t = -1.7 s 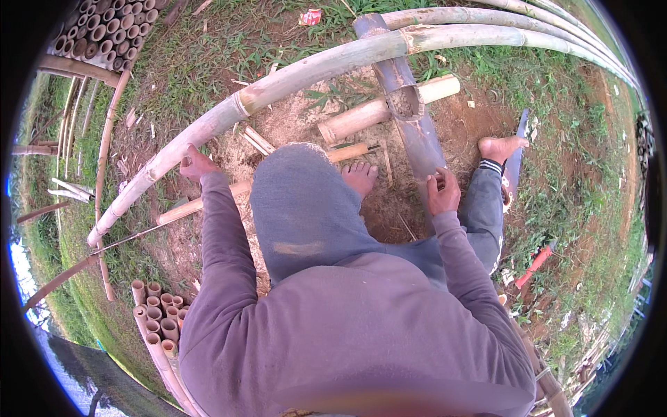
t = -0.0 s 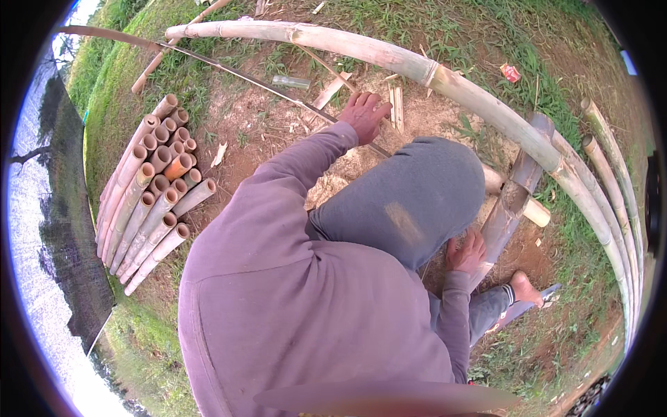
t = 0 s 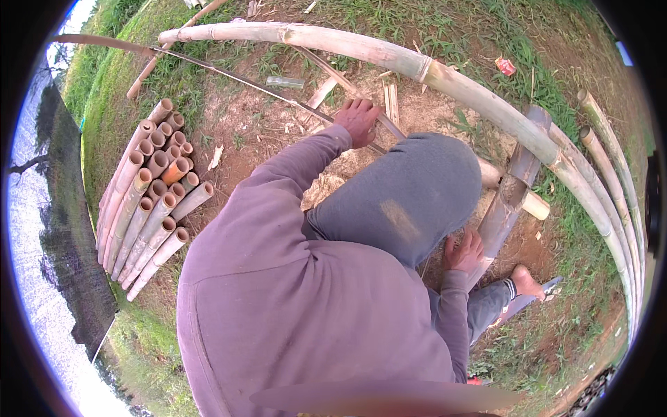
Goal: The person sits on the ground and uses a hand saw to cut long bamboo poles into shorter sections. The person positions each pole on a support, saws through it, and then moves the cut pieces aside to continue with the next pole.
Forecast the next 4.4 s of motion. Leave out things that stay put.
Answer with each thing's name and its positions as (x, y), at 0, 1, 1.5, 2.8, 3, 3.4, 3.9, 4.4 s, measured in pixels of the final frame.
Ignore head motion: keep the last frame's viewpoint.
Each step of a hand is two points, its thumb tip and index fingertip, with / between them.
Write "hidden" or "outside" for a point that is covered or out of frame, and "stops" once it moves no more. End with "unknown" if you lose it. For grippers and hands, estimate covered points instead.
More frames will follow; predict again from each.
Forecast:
hand saw with orange handle: (519, 303) (519, 303) (519, 303) (523, 296) (511, 303) (511, 301) (549, 304) (559, 212)
long thin split bamboo strip: (297, 104) (283, 76) (303, 73) (436, 69) (436, 70) (426, 65) (433, 68) (434, 66)
left hand: (373, 124)/(385, 110) (388, 136)/(384, 120) (413, 137)/(408, 121) (423, 78)/(433, 64) (421, 77)/(431, 63) stops
right hand: (451, 240)/(466, 228) (465, 184)/(472, 169) (484, 187)/(493, 166) (500, 295)/(505, 302) (479, 311)/(485, 318) (479, 307)/(484, 309) (521, 310)/(518, 309) (520, 228)/(520, 226)

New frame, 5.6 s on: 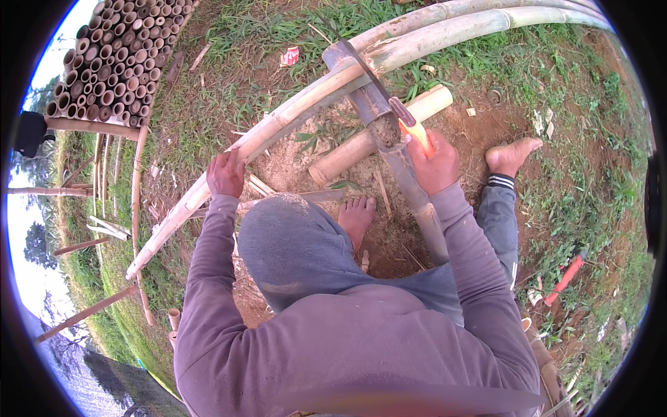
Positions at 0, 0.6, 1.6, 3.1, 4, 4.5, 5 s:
hand saw with orange handle: (390, 101) (391, 96) (455, 168) (359, 148) (359, 139) (386, 197) (373, 168)
long thin split bamboo strip: (242, 147) (238, 148) (198, 267) stops
long pale green bamboo pole: (328, 96) (328, 96) (348, 88) (320, 114) stops
left hand: (242, 162)/(236, 146) (243, 162)/(235, 147) (306, 134)/(298, 108) (285, 158)/(274, 131) (287, 158)/(276, 129) (287, 158)/(277, 134) (286, 160)/(275, 136)
right hand: (410, 141)/(420, 144) (414, 132)/(417, 132) (467, 235)/(475, 220) (384, 198)/(394, 182) (388, 194)/(397, 181) (409, 264)/(420, 242) (399, 235)/(410, 212)

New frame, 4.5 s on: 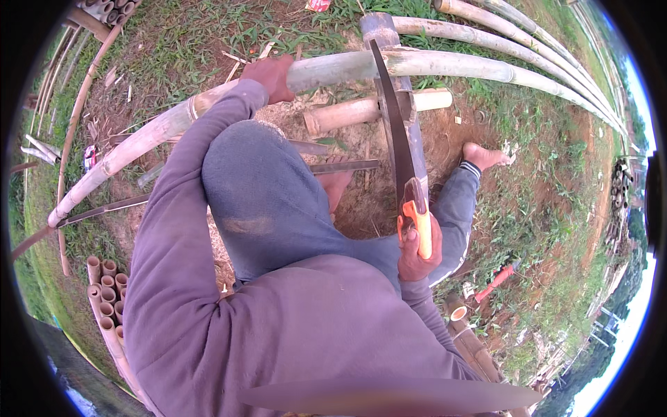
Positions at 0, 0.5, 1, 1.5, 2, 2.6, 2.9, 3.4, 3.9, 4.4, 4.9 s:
hand saw with orange handle: (403, 162) (396, 131) (392, 107) (390, 78) (391, 61) (385, 77) (390, 70) (406, 150) (406, 151) (396, 122) (393, 109)
right hand: (412, 228)/(423, 210) (405, 199)/(417, 181) (404, 165)/(416, 149) (403, 120)/(412, 107) (403, 103)/(412, 91) (395, 121)/(407, 108) (403, 112)/(407, 104) (417, 213)/(421, 210) (414, 218)/(419, 211) (408, 185)/(413, 179) (403, 166)/(408, 163)

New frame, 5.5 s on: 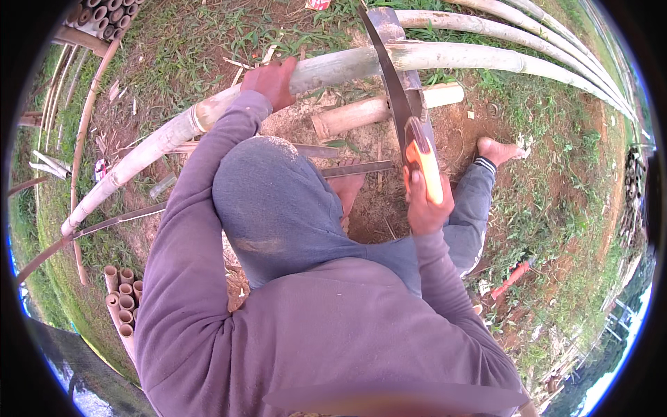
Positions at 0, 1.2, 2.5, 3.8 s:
hand saw with orange handle: (402, 113) (409, 149) (391, 46) (394, 95)
right hand: (415, 173)/(421, 170) (418, 215)/(424, 208) (398, 83)/(406, 88) (399, 148)/(407, 148)

